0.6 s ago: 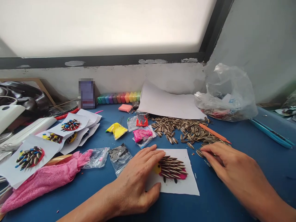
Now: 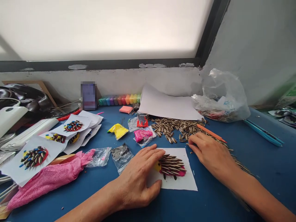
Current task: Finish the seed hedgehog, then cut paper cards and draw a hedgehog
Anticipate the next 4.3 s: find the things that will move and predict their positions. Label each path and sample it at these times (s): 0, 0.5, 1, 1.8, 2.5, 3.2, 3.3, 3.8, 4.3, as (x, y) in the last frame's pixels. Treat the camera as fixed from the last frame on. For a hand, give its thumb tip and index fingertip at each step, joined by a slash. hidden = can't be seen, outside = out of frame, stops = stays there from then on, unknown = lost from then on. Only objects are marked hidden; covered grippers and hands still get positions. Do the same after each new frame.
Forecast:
striped sunflower seed: hidden hidden hidden hidden hidden hidden hidden (188, 153) (191, 166)
right hand: (192, 142)/(193, 148) (192, 170)/(189, 176) (190, 173)/(182, 177) (190, 170)/(184, 179) (197, 147)/(196, 152) (185, 134)/(181, 140) (183, 133)/(181, 139) (191, 151)/(188, 157) (194, 164)/(189, 169)

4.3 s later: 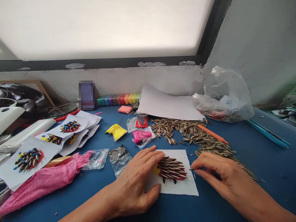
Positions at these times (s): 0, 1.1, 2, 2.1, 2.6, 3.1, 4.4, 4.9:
striped sunflower seed: (191, 170) (184, 170) (183, 169) hidden hidden hidden hidden hidden
right hand: (194, 167)/(190, 172) (191, 167)/(187, 175) (190, 168)/(187, 176) (191, 168)/(188, 174) (195, 169)/(182, 174) (229, 132)/(222, 112) (197, 140)/(199, 146) (194, 173)/(191, 181)

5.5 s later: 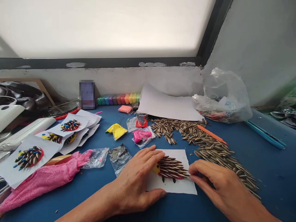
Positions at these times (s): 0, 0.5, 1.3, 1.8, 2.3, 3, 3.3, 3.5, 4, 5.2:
left hand: (161, 192)/(166, 155) (162, 193)/(165, 155) (161, 191)/(166, 156) (162, 192)/(165, 156) (163, 193)/(167, 155) (157, 190)/(168, 156) (152, 186)/(166, 155) (150, 172)/(163, 151) (148, 162)/(161, 149) (156, 171)/(162, 152)
right hand: (192, 171)/(192, 180) (194, 173)/(190, 182) (194, 173)/(186, 180) (195, 171)/(187, 175) (193, 174)/(181, 175) (204, 145)/(195, 144) (196, 132)/(190, 134) (196, 136)/(192, 140) (187, 139)/(182, 139) (193, 152)/(191, 158)

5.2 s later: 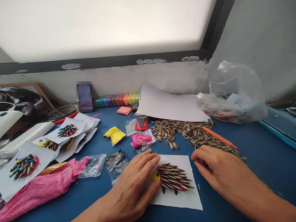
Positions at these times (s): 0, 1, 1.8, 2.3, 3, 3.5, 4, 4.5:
striped sunflower seed: hidden hidden hidden hidden hidden hidden (194, 157) (190, 173)
right hand: (198, 159)/(195, 166) (198, 147)/(195, 151) (193, 145)/(188, 146) (189, 141)/(187, 144) (189, 140)/(186, 141) (199, 136)/(196, 138) (197, 157)/(197, 163) (193, 171)/(193, 180)

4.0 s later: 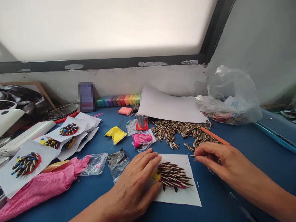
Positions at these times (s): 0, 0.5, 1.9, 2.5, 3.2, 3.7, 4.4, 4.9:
striped sunflower seed: (193, 156) (189, 171) (189, 175) (192, 166) hidden hidden hidden hidden
left hand: (159, 183)/(165, 159) (157, 183)/(165, 158) (157, 184)/(164, 159) (158, 184)/(164, 159) (143, 168)/(161, 155) (142, 156)/(151, 147) (139, 142)/(144, 141) (140, 141)/(140, 136)
right hand: (196, 156)/(196, 162) (193, 170)/(192, 178) (194, 172)/(194, 181) (196, 165)/(196, 171) (200, 146)/(194, 147) (195, 150)/(192, 152) (197, 151)/(194, 151) (193, 158)/(194, 162)

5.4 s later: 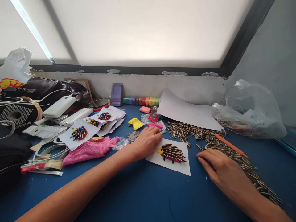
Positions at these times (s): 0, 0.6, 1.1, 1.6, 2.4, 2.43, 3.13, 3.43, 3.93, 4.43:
paper card with yellow-faced pink clay seed hedgehog: (169, 155) (169, 155) (172, 160) (175, 166) (178, 157) (177, 155) (147, 117) (138, 106) (129, 105) hidden
left hand: (159, 139)/(160, 142) (157, 140)/(160, 141) (163, 143)/(164, 147) (168, 147)/(166, 150) (171, 142)/(168, 146) (170, 140)/(167, 145) unknown
right hand: (200, 156)/(196, 159) (197, 157)/(194, 159) (194, 151)/(191, 146) (191, 153)/(194, 164) (199, 147)/(196, 153) (199, 147)/(195, 152) (193, 154)/(193, 157) (192, 155)/(193, 160) (191, 157)/(194, 162) (191, 159)/(193, 163)

